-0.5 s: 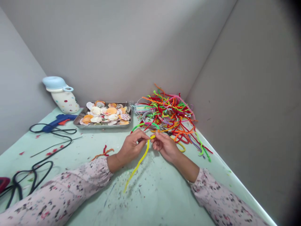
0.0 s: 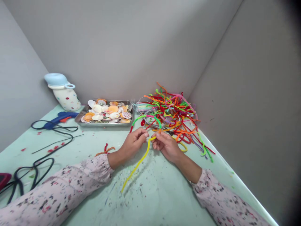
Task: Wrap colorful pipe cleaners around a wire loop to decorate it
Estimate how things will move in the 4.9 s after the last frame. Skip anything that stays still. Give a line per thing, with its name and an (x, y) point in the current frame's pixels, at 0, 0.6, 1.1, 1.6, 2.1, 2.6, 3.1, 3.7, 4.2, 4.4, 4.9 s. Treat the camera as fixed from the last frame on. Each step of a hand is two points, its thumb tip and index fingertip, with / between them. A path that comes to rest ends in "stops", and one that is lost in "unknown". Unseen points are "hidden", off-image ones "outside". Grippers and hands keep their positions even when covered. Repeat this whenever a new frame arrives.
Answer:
wire loop wrapped in colorful pipe cleaners: (145, 117) (145, 118) (145, 118) (145, 119) (145, 121) (145, 120) (146, 125) stops
yellow pipe cleaner: (141, 161) (145, 165) (148, 166) (149, 166) (150, 165) (151, 164) (150, 162) (150, 161) (147, 160) (147, 160) (144, 162)
left hand: (147, 135)/(148, 138) (151, 138)/(148, 143) (151, 139)/(148, 144) (151, 139)/(149, 144) (151, 138)/(149, 143) (152, 140)/(149, 143) (151, 142)/(149, 146) (151, 142)/(150, 146) (150, 143)/(148, 147) (151, 143)/(149, 145) (151, 144)/(147, 148)

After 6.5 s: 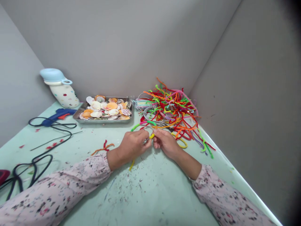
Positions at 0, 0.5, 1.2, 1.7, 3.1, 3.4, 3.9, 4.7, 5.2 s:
wire loop wrapped in colorful pipe cleaners: (144, 122) (143, 120) (150, 105) (147, 103) (145, 110) (145, 110) (146, 114) (145, 115) (145, 117)
yellow pipe cleaner: (133, 163) (152, 136) (146, 123) (142, 124) (140, 123) (141, 122) (142, 126) stops
left hand: (148, 139)/(146, 141) (149, 139)/(147, 141) (157, 154)/(158, 153) (153, 136)/(151, 135) (151, 132)/(151, 136) (151, 132)/(151, 133) (150, 133)/(151, 136) (149, 135)/(153, 136) (149, 136)/(153, 136)
right hand: (154, 130)/(154, 138) (155, 130)/(154, 137) (162, 126)/(159, 127) (158, 128)/(154, 130) (157, 128)/(154, 133) stops

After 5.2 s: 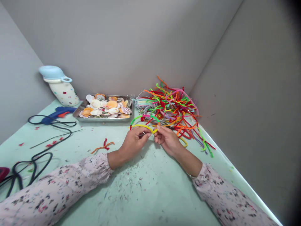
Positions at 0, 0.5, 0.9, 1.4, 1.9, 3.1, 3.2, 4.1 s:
yellow pipe cleaner: (143, 126) (143, 125) (143, 126) (143, 125) (145, 153) (142, 154) (143, 154) (148, 157)
left hand: (149, 134)/(153, 134) (148, 134)/(153, 135) (149, 134)/(153, 133) (149, 134)/(153, 135) (148, 135)/(154, 135) (149, 132)/(148, 138) (150, 132)/(147, 140) (152, 135)/(150, 140)

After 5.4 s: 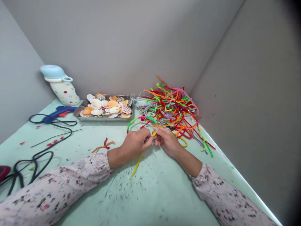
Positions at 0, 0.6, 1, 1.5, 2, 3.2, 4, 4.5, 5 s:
wire loop wrapped in colorful pipe cleaners: (142, 117) (142, 117) (142, 118) (141, 116) (142, 119) (156, 99) (150, 101) stops
yellow pipe cleaner: (140, 158) (136, 161) (135, 163) (132, 164) (154, 134) (148, 122) (140, 122) stops
left hand: (152, 138)/(149, 140) (151, 139)/(149, 141) (151, 139)/(149, 140) (150, 139)/(149, 142) (150, 139)/(149, 140) (148, 134)/(147, 128) (153, 134)/(152, 133) stops
right hand: (156, 128)/(154, 135) (156, 128)/(155, 135) (156, 128)/(155, 135) (155, 129)/(154, 136) (156, 128)/(155, 135) (163, 124)/(160, 125) (158, 126)/(155, 129) stops

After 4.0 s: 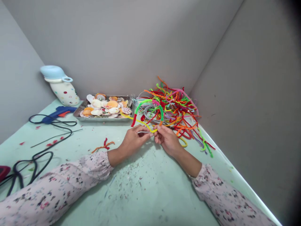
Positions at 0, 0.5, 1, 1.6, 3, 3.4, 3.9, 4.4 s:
wire loop wrapped in colorful pipe cleaners: (150, 102) (148, 102) (148, 103) (147, 106) (145, 114) (145, 114) (146, 116) (145, 117)
yellow pipe cleaner: (140, 122) (140, 120) (140, 120) (141, 123) (144, 127) stops

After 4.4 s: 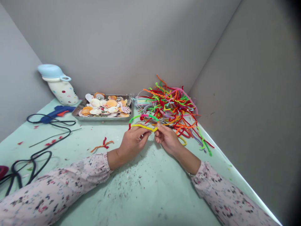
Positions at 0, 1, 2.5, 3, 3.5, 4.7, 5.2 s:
yellow pipe cleaner: (143, 126) (140, 143) (147, 152) (148, 153) (148, 152) (137, 158) (133, 161)
left hand: (149, 134)/(152, 131) (149, 134)/(154, 131) (153, 133)/(150, 140) (152, 134)/(151, 139) (151, 134)/(151, 138) (149, 137)/(149, 139) (149, 138)/(149, 139)

